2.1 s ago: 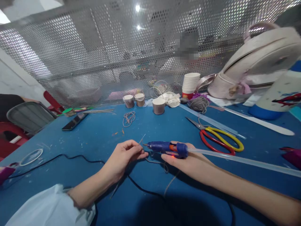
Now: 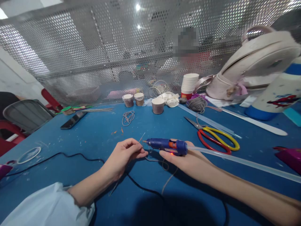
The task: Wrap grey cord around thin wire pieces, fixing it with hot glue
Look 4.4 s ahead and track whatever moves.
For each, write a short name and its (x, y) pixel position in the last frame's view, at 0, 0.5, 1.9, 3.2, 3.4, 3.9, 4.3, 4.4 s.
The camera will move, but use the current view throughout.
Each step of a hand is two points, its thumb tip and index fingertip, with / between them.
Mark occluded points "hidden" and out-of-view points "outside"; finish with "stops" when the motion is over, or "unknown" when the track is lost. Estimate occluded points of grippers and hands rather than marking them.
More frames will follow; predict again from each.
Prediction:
blue hot glue gun: (168, 146) (168, 149) stops
right hand: (161, 151)/(165, 158) (162, 154)/(164, 161) (161, 154)/(169, 161) (161, 156)/(168, 162) (161, 155)/(168, 161) (161, 157)/(169, 163) (160, 157)/(165, 161) (162, 156)/(165, 162)

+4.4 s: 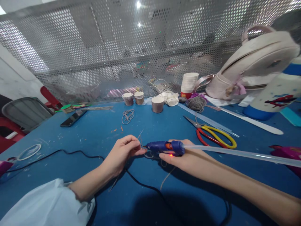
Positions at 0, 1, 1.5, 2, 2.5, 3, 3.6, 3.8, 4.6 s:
blue hot glue gun: (166, 148) (172, 134) stops
thin wire piece: (128, 158) (123, 162) (126, 167) (125, 162) (124, 147) (124, 147) (125, 148) (125, 147) (125, 150)
length of grey cord: (163, 162) (162, 161) (164, 180) (163, 167) (165, 164) (165, 163) (165, 163) (165, 165) (156, 178)
left hand: (142, 141)/(140, 146) (136, 141)/(133, 146) (140, 146)/(139, 151) (140, 146)/(140, 150) (131, 145)/(131, 149) (129, 145)/(131, 150) (133, 146)/(135, 151) (133, 146)/(134, 149) (131, 148)/(132, 155)
right hand: (161, 153)/(164, 158) (176, 154)/(191, 158) (140, 158)/(143, 154) (150, 147)/(152, 149) (157, 144)/(159, 147) (157, 146)/(159, 150) (157, 145)/(160, 149) (155, 148)/(158, 153) (149, 169)/(152, 176)

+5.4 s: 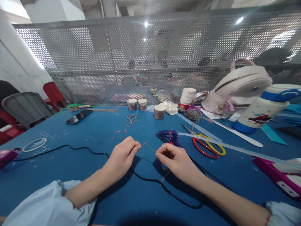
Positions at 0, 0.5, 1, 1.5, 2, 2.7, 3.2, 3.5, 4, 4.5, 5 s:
thin wire piece: (133, 149) (133, 148) (133, 149) (134, 149) (134, 150) (135, 151) (135, 152) (136, 153) (136, 153) stops
left hand: (139, 146)/(141, 152) (141, 147)/(139, 150) (140, 146)/(139, 154) (142, 148)/(140, 149) (141, 148)/(141, 155) (143, 150)/(139, 156) (142, 151)/(141, 160) (144, 154)/(140, 156) (143, 153)/(141, 159) (143, 154)/(141, 162) (145, 156)/(143, 158)
right hand: (157, 153)/(158, 158) (158, 152)/(159, 156) (159, 150)/(160, 155) (159, 151)/(160, 155) (159, 150)/(161, 155) (158, 150)/(160, 156) (159, 150)/(160, 156) (159, 151)/(160, 156) (160, 151)/(160, 156) (164, 160)/(162, 161) (165, 158)/(162, 160)

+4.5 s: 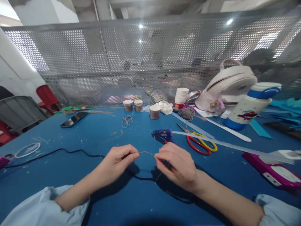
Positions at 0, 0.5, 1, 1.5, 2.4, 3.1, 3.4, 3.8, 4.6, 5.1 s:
blue hot glue gun: (166, 136) (166, 136) (166, 136) (166, 136) (166, 136) (166, 136) (166, 136) (166, 135) (155, 140) (155, 142)
thin wire piece: (131, 156) (130, 155) (131, 156) (132, 158) (133, 167) (119, 149) (114, 150) (116, 152) (117, 159) (120, 157)
length of grey cord: (159, 165) (159, 165) (159, 166) (160, 168) (160, 170) (156, 155) (149, 154) (149, 154) (146, 153) (146, 151)
left hand: (137, 154)/(136, 162) (139, 156)/(138, 157) (140, 154)/(136, 162) (141, 151)/(141, 161) (149, 146)/(149, 153) (131, 131)/(132, 132) (124, 131)/(125, 132) (126, 134)/(127, 134) (131, 139)/(131, 140) (134, 141)/(133, 143)
right hand: (158, 158)/(155, 159) (158, 156)/(155, 158) (158, 156)/(155, 158) (158, 156)/(155, 159) (148, 156)/(152, 159) (166, 149)/(164, 149) (177, 141)/(180, 144) (163, 141)/(167, 142) (151, 146)/(151, 149) (150, 147)/(154, 150)

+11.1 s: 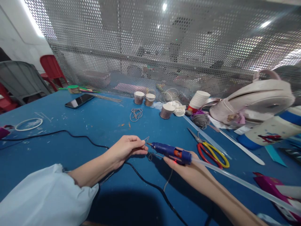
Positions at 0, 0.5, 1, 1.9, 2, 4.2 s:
blue hot glue gun: (173, 154) (172, 154) (173, 154) (177, 150) (178, 147) (174, 141)
thin wire piece: (128, 157) (128, 157) (128, 157) (128, 157) (128, 157) (122, 150)
left hand: (147, 141)/(143, 147) (147, 141)/(143, 146) (146, 141)/(143, 146) (146, 141)/(143, 146) (146, 141)/(143, 146) (136, 133)/(137, 136)
right hand: (165, 156)/(171, 163) (165, 157)/(168, 163) (165, 158)/(166, 161) (168, 154)/(176, 168) (169, 150)/(176, 165) (140, 204)/(128, 196)

